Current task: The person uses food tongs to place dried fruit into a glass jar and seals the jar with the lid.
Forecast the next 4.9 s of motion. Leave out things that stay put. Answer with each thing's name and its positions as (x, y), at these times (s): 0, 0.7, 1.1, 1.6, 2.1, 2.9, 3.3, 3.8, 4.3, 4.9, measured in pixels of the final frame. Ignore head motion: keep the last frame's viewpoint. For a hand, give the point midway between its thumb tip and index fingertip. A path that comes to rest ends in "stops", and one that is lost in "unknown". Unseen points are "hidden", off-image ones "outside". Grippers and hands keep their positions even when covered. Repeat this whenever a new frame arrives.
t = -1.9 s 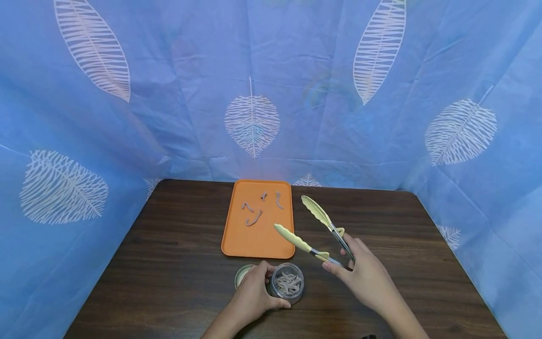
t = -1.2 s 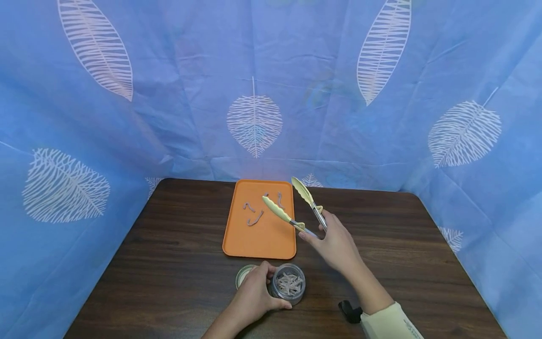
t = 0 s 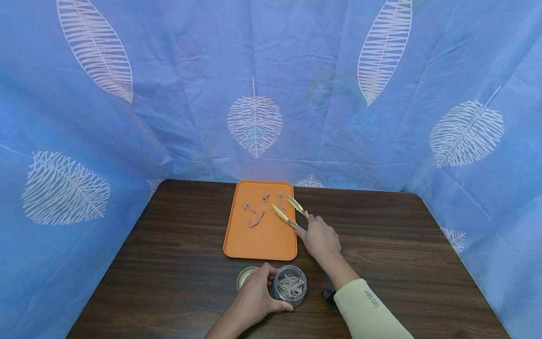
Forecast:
yellow-tipped metal tongs: (298, 218) (296, 219) (297, 219) (301, 224) (311, 233) (328, 251) (335, 264) (344, 290) (353, 299) (344, 302)
hooked dried fruit strip: (280, 201) (279, 200) (276, 200) (278, 201) (282, 205) (289, 215) (291, 228) (288, 260) (295, 274) hidden
right hand: (308, 223) (308, 224) (308, 226) (313, 230) (322, 239) (341, 258) (350, 271) (358, 300) (371, 310) (357, 307)

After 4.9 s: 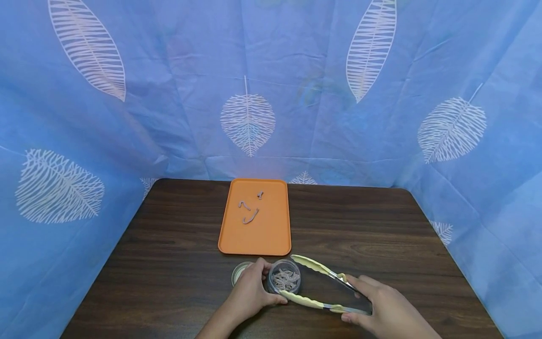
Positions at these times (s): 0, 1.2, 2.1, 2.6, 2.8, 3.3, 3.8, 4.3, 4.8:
yellow-tipped metal tongs: (336, 293) (315, 232) (292, 206) (284, 208) (282, 207) (280, 208) (282, 209) (297, 213) (314, 227)
short curled dried fruit piece: (260, 195) (260, 195) (260, 195) (260, 195) (260, 195) (260, 195) (261, 194) (273, 195) (283, 204)
right hand: (348, 297) (326, 235) (303, 209) (295, 211) (292, 211) (290, 211) (293, 213) (308, 218) (325, 233)

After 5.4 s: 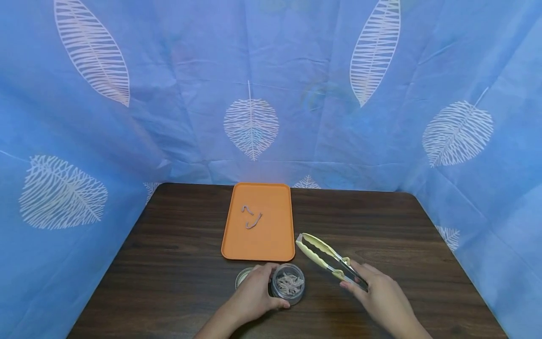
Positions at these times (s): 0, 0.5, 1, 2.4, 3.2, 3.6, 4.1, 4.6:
yellow-tipped metal tongs: (338, 266) (336, 287) (336, 291) (292, 219) (283, 223) (285, 223) (294, 225) (307, 231)
short curled dried fruit piece: (299, 238) (291, 262) hidden hidden hidden hidden hidden hidden
long curved dried fruit strip: (255, 223) (255, 223) (255, 223) (255, 223) (255, 223) (257, 223) (264, 223) (278, 223)
right hand: (350, 273) (347, 297) (347, 299) (301, 223) (293, 228) (295, 227) (305, 230) (318, 235)

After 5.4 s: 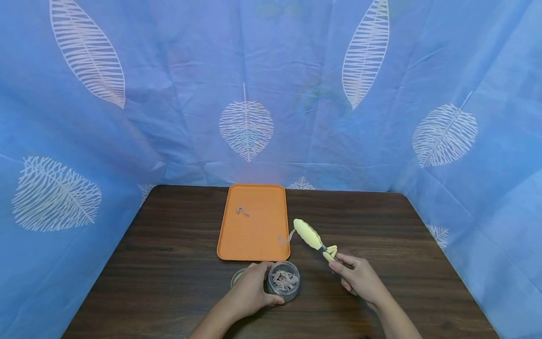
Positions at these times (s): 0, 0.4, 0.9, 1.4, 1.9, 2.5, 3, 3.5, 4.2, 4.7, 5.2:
yellow-tipped metal tongs: (326, 251) (332, 270) (325, 283) (327, 272) (319, 254) (298, 230) (282, 218) (273, 221) (269, 222) (269, 223) (277, 225)
long curved dried fruit strip: (288, 239) (290, 261) (282, 276) (283, 275) (283, 275) (283, 275) hidden hidden hidden hidden hidden
right hand: (337, 258) (344, 275) (337, 288) (338, 278) (329, 257) (307, 235) (292, 221) (285, 225) (279, 226) (279, 227) (287, 230)

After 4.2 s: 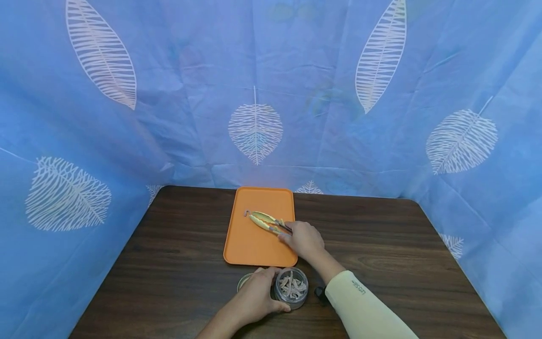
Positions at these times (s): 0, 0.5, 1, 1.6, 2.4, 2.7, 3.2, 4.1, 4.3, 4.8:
yellow-tipped metal tongs: (276, 226) (276, 227) (284, 230) (312, 244) (343, 280) (347, 294) (345, 307) (382, 261) (390, 258) (392, 263)
bent dried fruit strip: (248, 214) (248, 214) (253, 213) (278, 216) (299, 243) (298, 256) (295, 278) hidden hidden hidden
right hand: (287, 230) (287, 232) (295, 235) (322, 249) (354, 287) (357, 302) (356, 316) (388, 272) (397, 265) (402, 269)

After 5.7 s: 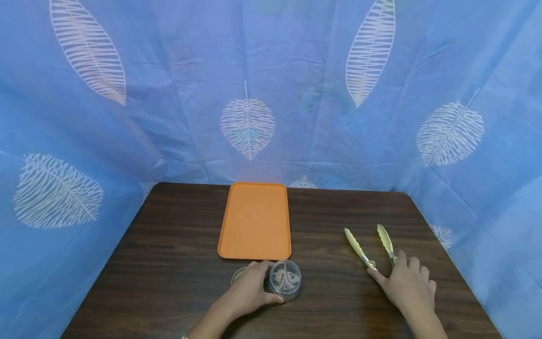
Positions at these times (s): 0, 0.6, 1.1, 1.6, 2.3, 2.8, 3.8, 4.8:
round metal jar lid: (238, 275) (238, 275) (238, 275) (238, 275) (238, 275) (238, 275) (253, 294) (274, 289)
left hand: (287, 286) (287, 286) (287, 286) (289, 284) (276, 279) (258, 283) (257, 287) (273, 269)
right hand: (389, 260) (326, 258) (296, 275) (293, 278) (293, 279) (292, 280) (290, 282) (294, 279)

